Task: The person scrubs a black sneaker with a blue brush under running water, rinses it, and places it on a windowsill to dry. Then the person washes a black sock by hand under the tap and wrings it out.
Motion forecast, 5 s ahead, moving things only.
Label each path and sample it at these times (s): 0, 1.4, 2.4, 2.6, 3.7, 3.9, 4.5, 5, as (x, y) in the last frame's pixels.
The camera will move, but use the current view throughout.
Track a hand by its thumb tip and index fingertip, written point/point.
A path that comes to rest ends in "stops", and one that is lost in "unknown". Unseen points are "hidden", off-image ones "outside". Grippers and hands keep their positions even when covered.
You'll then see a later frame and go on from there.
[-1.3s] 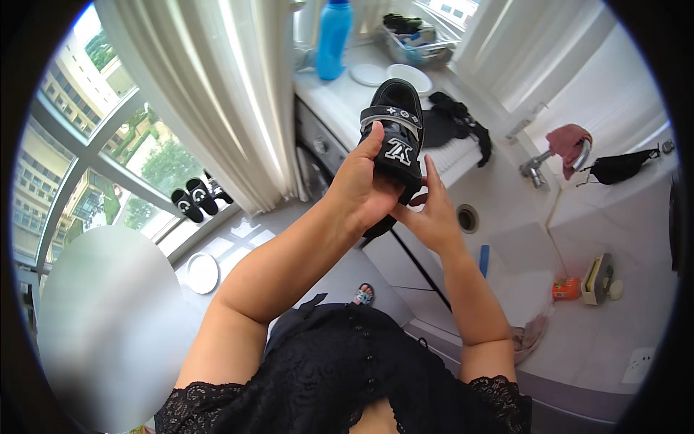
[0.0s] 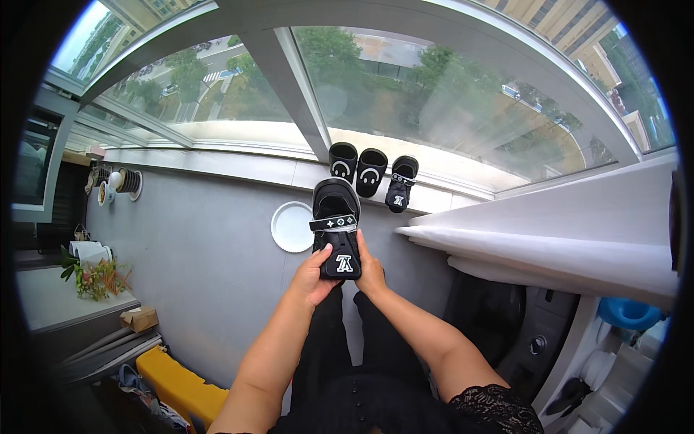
black sneaker with white logo: (336, 228) (313, 174) (315, 170) stops
left hand: (327, 242)/(340, 240) (302, 192)/(304, 189) (303, 182)/(306, 178) (298, 183)/(299, 182) (395, 336)/(394, 325) (452, 395)/(454, 383) (476, 417)/(478, 406) (346, 302)/(347, 295)
right hand: (352, 264)/(364, 229) (325, 195)/(326, 182) (326, 189)/(329, 175) (327, 196)/(334, 179) (439, 416)/(453, 402) outside/(467, 433) (462, 433)/(471, 418) (372, 337)/(375, 318)

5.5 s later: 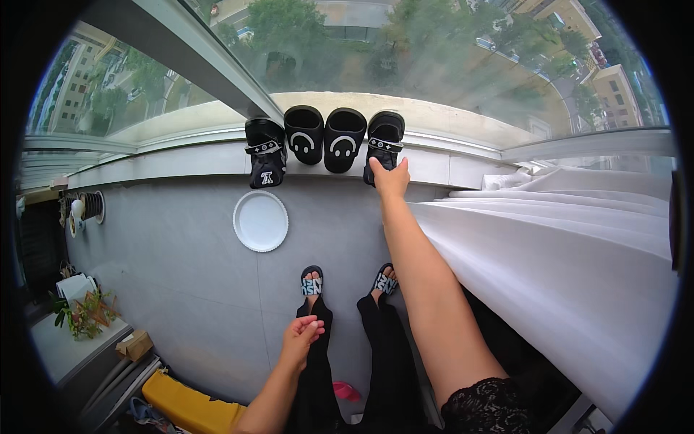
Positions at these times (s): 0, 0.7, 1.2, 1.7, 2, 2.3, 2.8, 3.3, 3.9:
black sneaker with white logo: (383, 146) (371, 204) (442, 430) hidden hidden hidden hidden hidden hidden
left hand: (314, 322)/(316, 318) (313, 288)/(313, 280) outside/(424, 413) unknown
right hand: (370, 162)/(405, 159) (370, 201)/(395, 191) outside/(467, 433) unknown

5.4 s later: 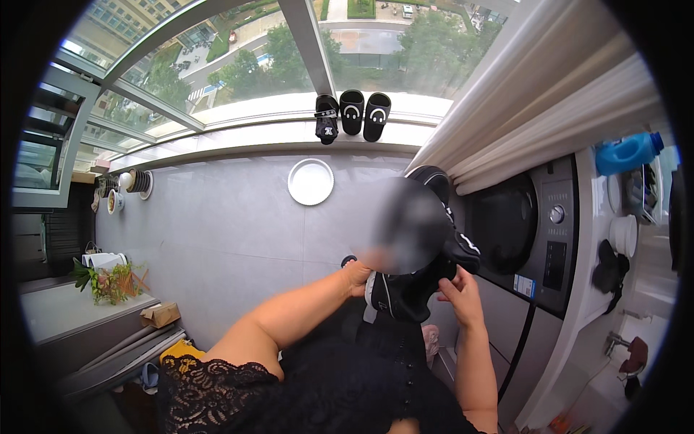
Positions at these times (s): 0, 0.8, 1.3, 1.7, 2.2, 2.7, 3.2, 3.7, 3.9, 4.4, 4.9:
black sneaker with white logo: (326, 119) (326, 119) (326, 119) (329, 118) (313, 147) (313, 148) (310, 147) stops
black sneaker with white logo: (421, 244) (311, 177) (294, 159) (297, 155) (294, 151) (290, 152) (287, 151) (285, 151) (286, 151) (287, 151) (289, 146)
left hand: (393, 255)/(413, 259) (315, 206)/(314, 198) (295, 176)/(295, 170) (295, 170)/(293, 168) (293, 167)/(292, 164) (289, 170)/(289, 165) (287, 173)/(283, 166) (282, 174)/(275, 159) (282, 169)/(278, 156) (281, 169)/(277, 159) (296, 187)/(294, 178)
right hand: (440, 280)/(450, 264) (324, 197)/(326, 180) (323, 158)/(334, 150) (339, 131)/(343, 133) (324, 163)/(328, 158) (318, 169)/(323, 163) (322, 173)/(326, 163) (330, 168)/(335, 158) (312, 149)/(323, 137) (314, 145)/(325, 135) (357, 171)/(365, 166)

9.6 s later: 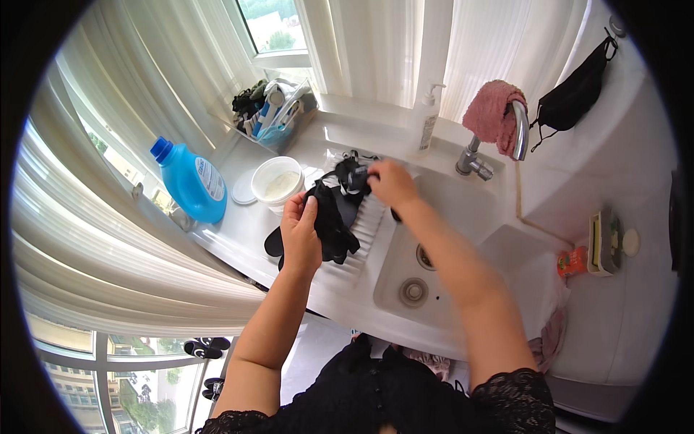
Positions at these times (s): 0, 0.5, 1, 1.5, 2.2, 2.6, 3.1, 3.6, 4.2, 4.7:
black socks: (332, 220) (437, 231) (467, 260) (455, 270) (449, 245) (453, 259) (456, 239) (455, 238) (446, 254) (451, 244)
left hand: (310, 197)/(312, 192) (459, 214)/(446, 178) (471, 212)/(477, 224) (439, 206)/(468, 218) (449, 223)/(459, 229) (459, 230)/(463, 232) (441, 215)/(448, 224) (446, 228)/(457, 226) (447, 239)/(458, 245) (461, 227)/(464, 230)
right hand: (371, 178)/(371, 175) (443, 194)/(440, 180) (480, 175)/(486, 167) (463, 229)/(467, 229) (455, 231)/(462, 234) (465, 231)/(464, 235) (472, 227)/(478, 218) (465, 237)/(469, 223) (465, 244)/(465, 250) (472, 230)/(457, 237)

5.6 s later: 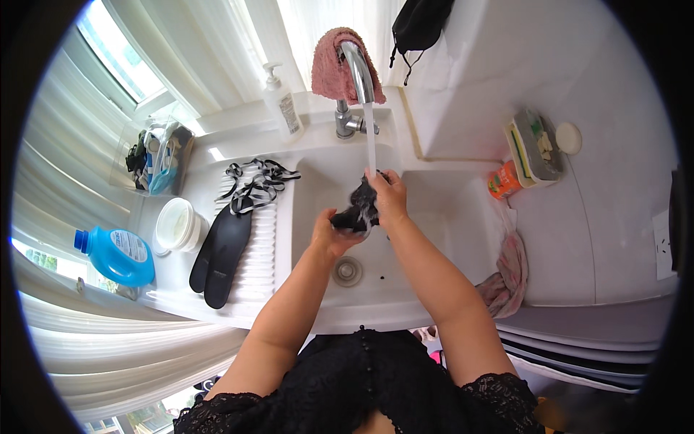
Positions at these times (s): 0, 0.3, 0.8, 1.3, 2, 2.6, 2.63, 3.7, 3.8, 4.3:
black socks: (360, 207) (374, 216) (370, 223) (370, 222) (371, 224) (364, 218) (363, 215) (362, 206) (365, 213) (363, 203)
left hand: (333, 206)/(346, 211) (347, 191)/(370, 190) (364, 200)/(376, 202) (366, 194)/(380, 204) (388, 227)/(384, 222) (376, 218)/(362, 198) (369, 211)/(358, 194) (351, 177)/(351, 178) (356, 182)/(364, 188) (352, 190)/(350, 177)
right hand: (370, 169)/(371, 176) (337, 228)/(348, 223) (368, 200)/(377, 202) (360, 196)/(359, 194) (358, 190)/(360, 196) (374, 184)/(363, 199) (373, 185)/(365, 197) (382, 189)/(383, 184) (367, 193)/(371, 182) (386, 188)/(366, 193)

